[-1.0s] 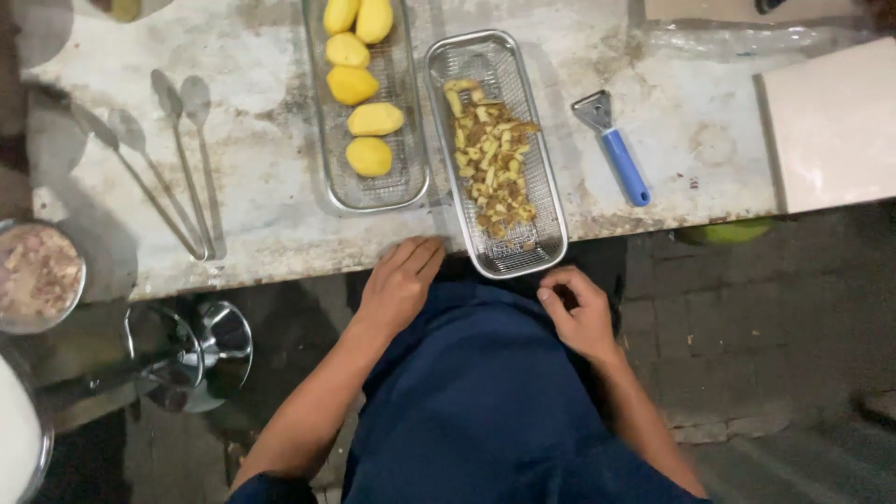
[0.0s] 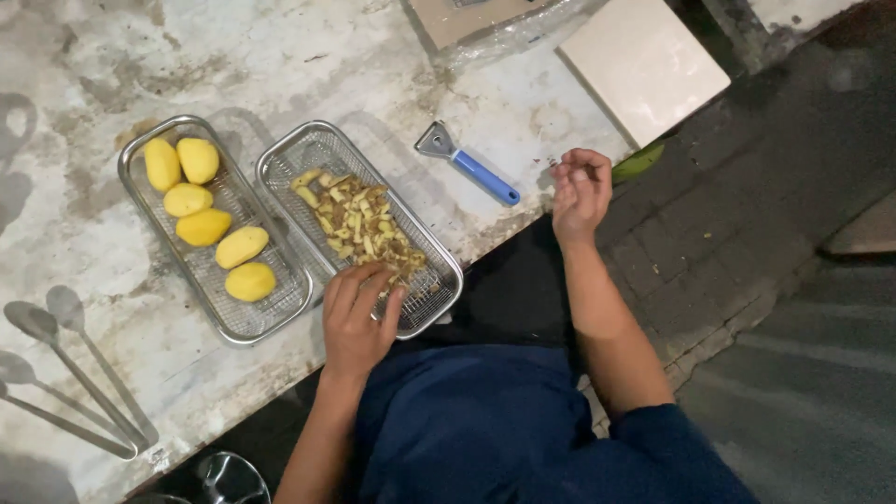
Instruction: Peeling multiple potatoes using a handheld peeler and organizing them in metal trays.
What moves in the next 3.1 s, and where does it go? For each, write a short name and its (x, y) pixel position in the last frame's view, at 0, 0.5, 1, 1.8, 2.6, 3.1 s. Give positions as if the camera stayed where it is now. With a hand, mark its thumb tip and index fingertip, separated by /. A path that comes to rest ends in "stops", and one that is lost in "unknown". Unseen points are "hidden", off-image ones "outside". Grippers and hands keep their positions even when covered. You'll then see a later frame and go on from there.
metal mesh tray of potato peels: (358, 228) (361, 232) (360, 233) (403, 99) (403, 93) hidden
blue-handled peeler: (469, 165) (469, 165) (469, 165) (518, 121) (538, 132) hidden
metal mesh tray of peeled potatoes: (216, 230) (216, 230) (216, 230) (216, 230) (203, 244) (180, 212)
left hand: (404, 287)/(393, 274) (400, 288)/(397, 282) (428, 336)/(405, 315) (437, 201)/(437, 201) (228, 357)/(239, 343) (216, 325)/(226, 310)
right hand: (574, 170)/(573, 157) (562, 173)/(558, 168) (546, 174)/(549, 170) (536, 145)/(525, 119) (449, 162)/(447, 130) unknown

